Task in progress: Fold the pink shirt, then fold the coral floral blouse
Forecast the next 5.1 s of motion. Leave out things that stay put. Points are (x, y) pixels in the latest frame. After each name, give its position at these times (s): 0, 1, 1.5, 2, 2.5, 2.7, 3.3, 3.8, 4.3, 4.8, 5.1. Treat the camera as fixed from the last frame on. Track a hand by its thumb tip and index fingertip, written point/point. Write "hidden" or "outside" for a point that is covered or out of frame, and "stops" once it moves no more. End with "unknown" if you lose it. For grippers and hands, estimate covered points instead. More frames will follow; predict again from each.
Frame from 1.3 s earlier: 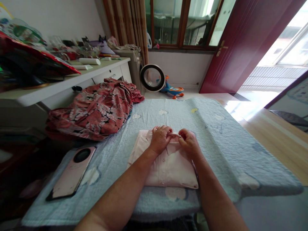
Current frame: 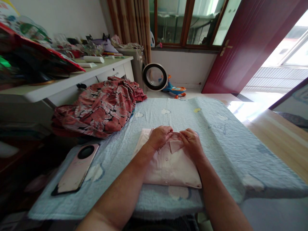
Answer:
left hand: (172, 134)/(172, 134) (171, 133)/(167, 134) (170, 132)/(166, 133) (169, 131)/(165, 130) (181, 136)/(183, 135) (182, 137)/(182, 139) (183, 139)/(182, 139) (182, 138)/(181, 141) (181, 138)/(181, 140) (182, 138)/(183, 137) (183, 135)/(184, 138)
right hand: (180, 134)/(178, 137) (181, 133)/(180, 134) (184, 139)/(180, 134) (182, 138)/(180, 136) (182, 138)/(181, 136) (184, 140)/(180, 135) (183, 136)/(179, 133) (183, 134)/(182, 133) (183, 134)/(183, 134) (182, 134)/(178, 132) (183, 135)/(179, 131)

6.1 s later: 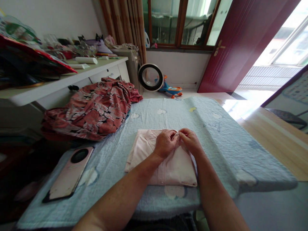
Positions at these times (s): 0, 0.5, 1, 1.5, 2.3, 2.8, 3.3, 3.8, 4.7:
left hand: (178, 135)/(179, 138) (177, 136)/(178, 137) (176, 134)/(177, 134) (174, 137)/(176, 132) (152, 130)/(153, 128) (150, 132)/(154, 124) (157, 131)/(161, 125) (173, 141)/(178, 134) (171, 137)/(170, 132)
right hand: (178, 133)/(178, 136) (178, 134)/(175, 134) (178, 135)/(174, 132) (176, 133)/(174, 133) (177, 133)/(176, 134) (176, 133)/(176, 134) (176, 134)/(178, 137) (186, 135)/(183, 135) (184, 137)/(185, 138)

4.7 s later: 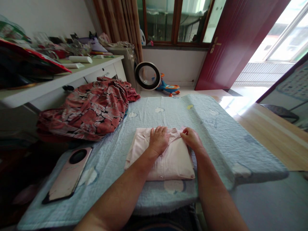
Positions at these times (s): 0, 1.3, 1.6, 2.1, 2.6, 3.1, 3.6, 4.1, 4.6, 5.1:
left hand: (169, 135)/(168, 130) (164, 132)/(165, 127) (161, 128)/(163, 124) (157, 129)/(157, 130) (159, 132)/(159, 131) (158, 132)/(159, 130) (158, 132)/(158, 132) (159, 133)/(158, 134) (157, 130)/(155, 131) (156, 129)/(154, 129)
right hand: (182, 134)/(183, 135) (183, 134)/(182, 134) (180, 132)/(177, 128) (177, 130)/(175, 128) (178, 132)/(174, 129) (177, 132)/(175, 131) (178, 134)/(176, 132) (177, 134)/(174, 132) (176, 131)/(175, 132) (175, 131)/(174, 129)

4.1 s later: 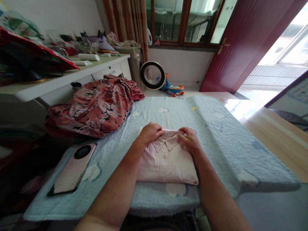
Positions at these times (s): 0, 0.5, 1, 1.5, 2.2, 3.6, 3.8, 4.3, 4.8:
left hand: (163, 133)/(161, 135) (160, 130)/(159, 131) (160, 129)/(158, 129) (156, 129)/(153, 127) (153, 131)/(155, 126) (162, 149)/(165, 141) (161, 149)/(168, 144) (162, 148)/(167, 144) (172, 152)/(171, 141)
right hand: (181, 135)/(178, 134) (179, 132)/(178, 133) (178, 132)/(178, 131) (178, 133)/(178, 131) (179, 133)/(179, 133) (175, 140)/(172, 138) (176, 137)/(172, 138) (173, 145)/(171, 148) (176, 146)/(171, 144)

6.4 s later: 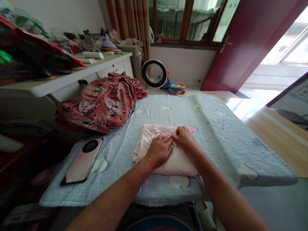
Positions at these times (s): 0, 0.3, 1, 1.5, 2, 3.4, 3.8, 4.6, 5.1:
left hand: (173, 147)/(175, 140) (174, 147)/(174, 141) (174, 147)/(174, 142) (165, 140)/(168, 134) (146, 135)/(146, 131) (148, 138)/(147, 136) (138, 145)/(139, 140) (141, 154)/(137, 148) (140, 153)/(136, 149)
right hand: (173, 135)/(176, 135) (174, 135)/(178, 134) (175, 134)/(179, 133) (179, 133)/(176, 135) (175, 145)/(172, 139) (189, 141)/(188, 139) (163, 162)/(162, 146) (149, 162)/(149, 155) (142, 151)/(141, 151)

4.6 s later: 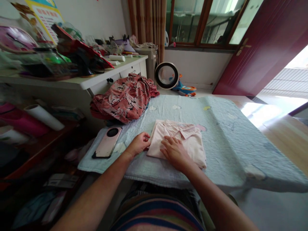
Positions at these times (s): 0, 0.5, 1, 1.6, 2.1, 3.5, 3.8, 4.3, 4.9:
left hand: (153, 143)/(150, 138) (153, 142)/(149, 139) (149, 146)/(151, 145) (152, 146)/(151, 150) (150, 147)/(150, 148) (153, 143)/(149, 146) (170, 137)/(174, 130) (174, 140)/(174, 130) (175, 136)/(174, 129)
right hand: (161, 149)/(160, 144) (155, 141)/(153, 141) (156, 137)/(155, 139) (159, 140)/(154, 136) (153, 146)/(153, 139) (202, 152)/(202, 152) (183, 141)/(184, 132) (177, 142)/(180, 133) (183, 136)/(181, 133)

